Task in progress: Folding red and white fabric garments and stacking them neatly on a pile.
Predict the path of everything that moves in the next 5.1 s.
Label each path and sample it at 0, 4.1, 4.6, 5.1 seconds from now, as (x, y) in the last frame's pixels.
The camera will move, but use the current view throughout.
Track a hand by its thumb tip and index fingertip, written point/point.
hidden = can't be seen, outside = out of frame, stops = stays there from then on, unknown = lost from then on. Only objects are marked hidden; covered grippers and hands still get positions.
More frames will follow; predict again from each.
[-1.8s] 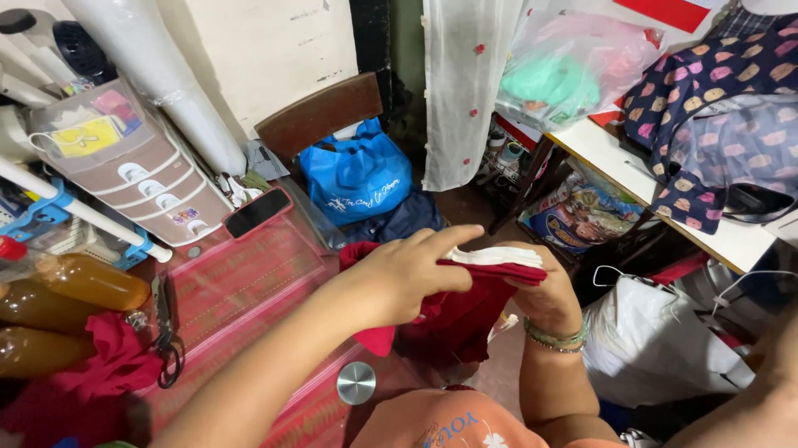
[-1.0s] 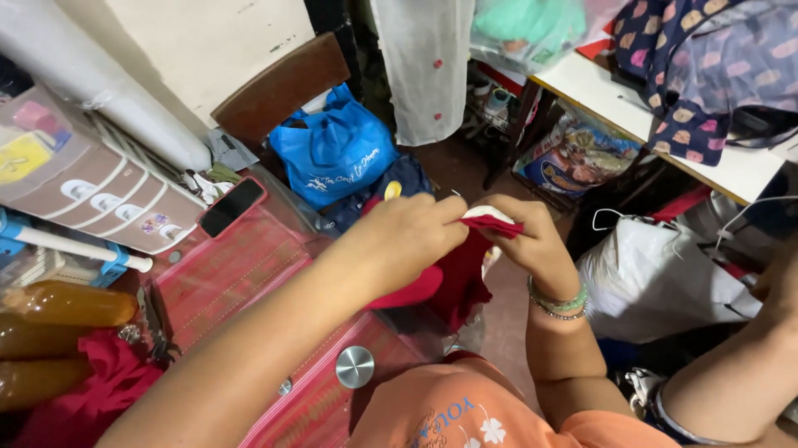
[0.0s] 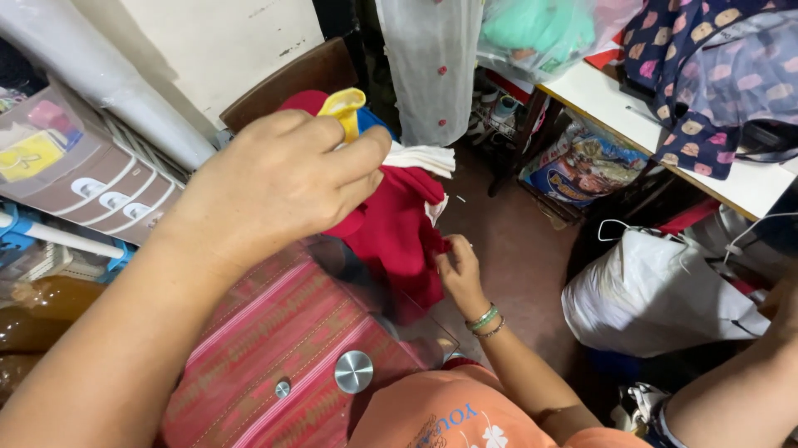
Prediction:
red and white garment with yellow trim: (397, 218) (115, 442) outside (232, 447)
right hand: (438, 254)/(442, 243) outside outside outside

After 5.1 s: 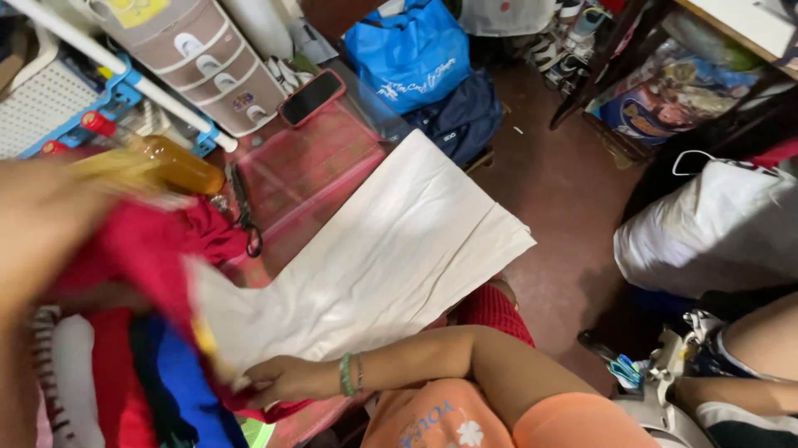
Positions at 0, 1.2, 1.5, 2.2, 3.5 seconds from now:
red and white garment with yellow trim: (337, 280) (404, 256) (386, 257) (393, 220) (380, 226)
right hand: (253, 407)/(235, 396) (433, 259)/(441, 248) (385, 271)/(378, 241) (410, 283)/(402, 270) (494, 198)/(497, 207)

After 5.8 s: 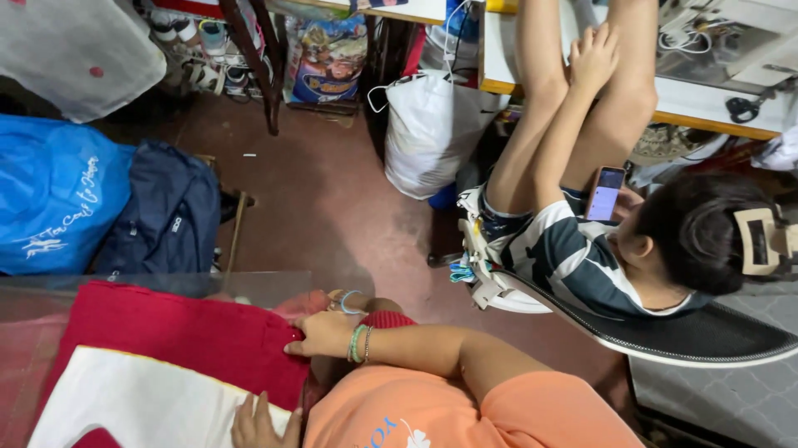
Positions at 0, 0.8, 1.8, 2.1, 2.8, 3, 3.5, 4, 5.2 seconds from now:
red and white garment with yellow trim: (156, 380) (153, 440) (155, 433) (156, 432) (152, 438) (155, 436) (149, 441) outside (156, 423)
left hand: (299, 410)/(262, 393) (303, 398)/(267, 391) (250, 317)/(259, 317) (255, 315)/(260, 316) (253, 310)/(259, 309) (251, 310)/(257, 308) (232, 313)/(232, 310) (220, 322)/(225, 322) (76, 310)/(99, 307)
right hand: (286, 350)/(296, 328) (305, 331)/(311, 330) (308, 345)/(311, 339) (312, 345)/(317, 339) (318, 347)/(324, 342) (321, 345)/(327, 338) (309, 344)/(300, 335) (313, 338)/(296, 319) (308, 327)/(288, 323)

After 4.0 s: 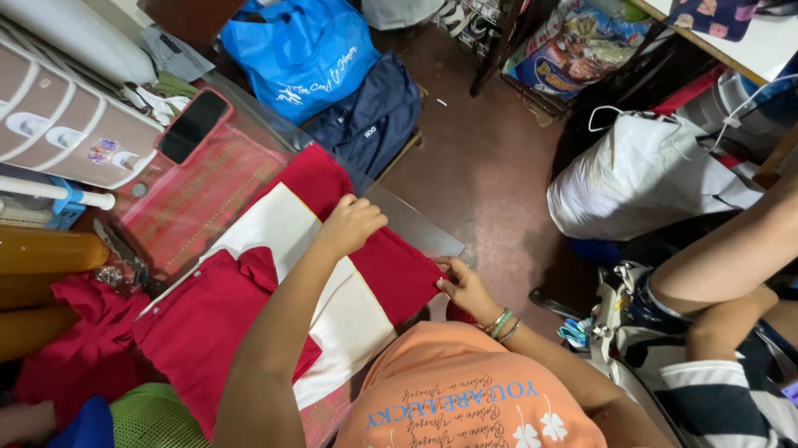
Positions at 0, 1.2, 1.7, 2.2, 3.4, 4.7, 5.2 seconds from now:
red and white garment with yellow trim: (287, 274) (300, 260) (303, 256) (300, 257) (298, 255) (313, 257) (298, 249)
left hand: (378, 221)/(381, 223) (295, 146)/(307, 153) (293, 138)/(306, 134) (288, 145)/(293, 141) (299, 144)/(296, 136) (310, 142)/(307, 139) (282, 137)/(300, 139)

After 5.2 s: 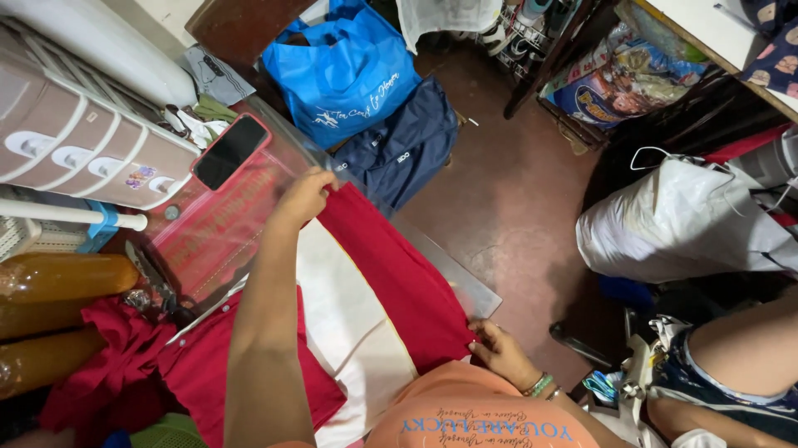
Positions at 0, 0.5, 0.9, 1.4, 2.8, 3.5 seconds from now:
red and white garment with yellow trim: (327, 311) (336, 317) (338, 318) (339, 318) (308, 325) (321, 348)
left hand: (319, 191)/(337, 193) (339, 191)/(345, 184) (347, 193)/(345, 185) (338, 181)/(336, 167) (271, 382)/(237, 380) (270, 305)/(252, 296)
right hand: (468, 343)/(467, 331) (468, 346)/(470, 334) (469, 342)/(471, 332) (472, 336)/(469, 322) (383, 311)/(368, 281) (397, 313)/(377, 296)

